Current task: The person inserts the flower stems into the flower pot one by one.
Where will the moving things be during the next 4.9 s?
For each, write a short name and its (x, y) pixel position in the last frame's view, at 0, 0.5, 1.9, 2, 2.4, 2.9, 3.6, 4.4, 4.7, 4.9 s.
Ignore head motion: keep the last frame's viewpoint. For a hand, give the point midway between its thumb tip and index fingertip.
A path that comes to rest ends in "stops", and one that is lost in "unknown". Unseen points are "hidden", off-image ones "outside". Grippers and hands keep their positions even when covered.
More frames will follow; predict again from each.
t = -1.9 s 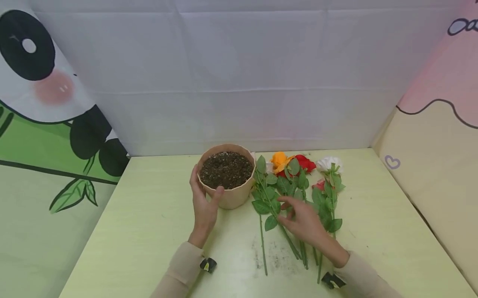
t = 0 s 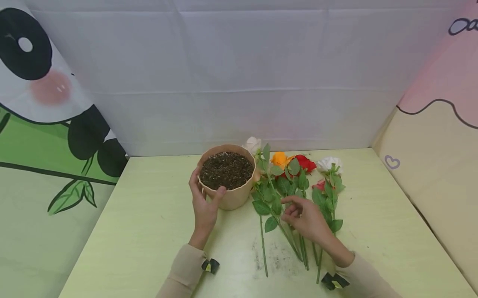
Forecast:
pale pink rose: (271, 184) (269, 156) (222, 92) (219, 95) (218, 99) (210, 110) (208, 115) (214, 118) (211, 120) (205, 120)
right hand: (274, 210) (271, 188) (218, 134) (216, 134) (212, 135) (208, 143) (208, 150) (210, 154) stops

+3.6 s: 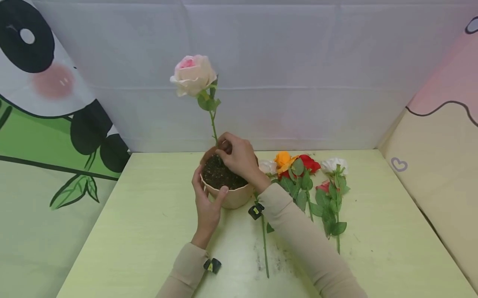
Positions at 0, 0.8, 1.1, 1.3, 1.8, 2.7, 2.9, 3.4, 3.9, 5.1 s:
right hand: (211, 148) (213, 153) (212, 154) (210, 154) (209, 154) (213, 140) (227, 136) (265, 147) (281, 170) (273, 215)

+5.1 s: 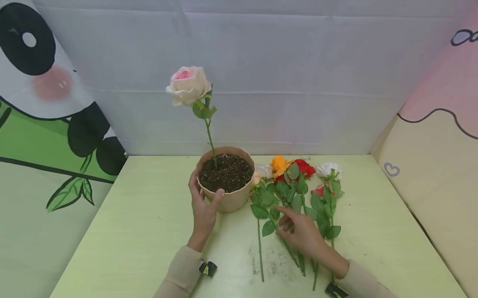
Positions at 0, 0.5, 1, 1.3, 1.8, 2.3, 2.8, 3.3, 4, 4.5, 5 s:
peach rose: (269, 213) (269, 213) (271, 213) (275, 209) (283, 188) (280, 158) (269, 133) (251, 113) (234, 117) (227, 127) (227, 134)
right hand: (269, 219) (267, 222) (271, 222) (274, 220) (280, 207) (275, 184) (263, 164) (243, 141) (227, 139) (223, 147) (224, 152)

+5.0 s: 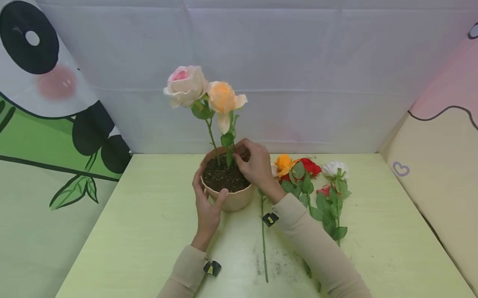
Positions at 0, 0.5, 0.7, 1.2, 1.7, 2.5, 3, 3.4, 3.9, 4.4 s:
right hand: (227, 151) (228, 156) (228, 155) (227, 152) (228, 148) (257, 161) (265, 187) (255, 215) (252, 227) (257, 226)

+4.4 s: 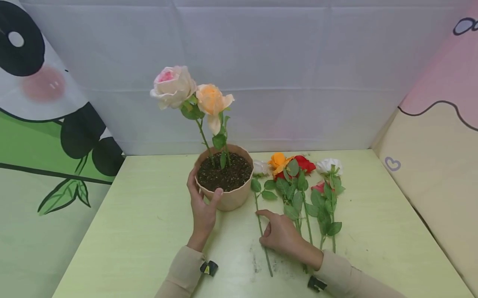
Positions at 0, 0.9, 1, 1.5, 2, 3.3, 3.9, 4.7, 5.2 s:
white rose: (257, 207) (264, 195) (264, 187) (275, 146) (285, 106) (243, 105) (243, 110) (241, 113) (239, 114)
right hand: (252, 225) (268, 222) (268, 217) (272, 186) (267, 156) (235, 148) (235, 153) (234, 159) (233, 159)

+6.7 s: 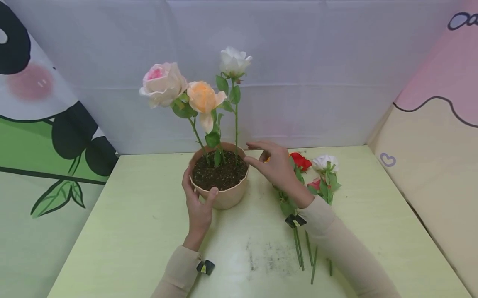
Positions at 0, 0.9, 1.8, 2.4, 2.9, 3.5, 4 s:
orange rose: (286, 201) (286, 201) (286, 201) (289, 196) (289, 196) (285, 181) (287, 143)
right hand: (239, 152) (291, 179) (280, 210) (282, 214) (291, 209) (288, 203) (279, 187)

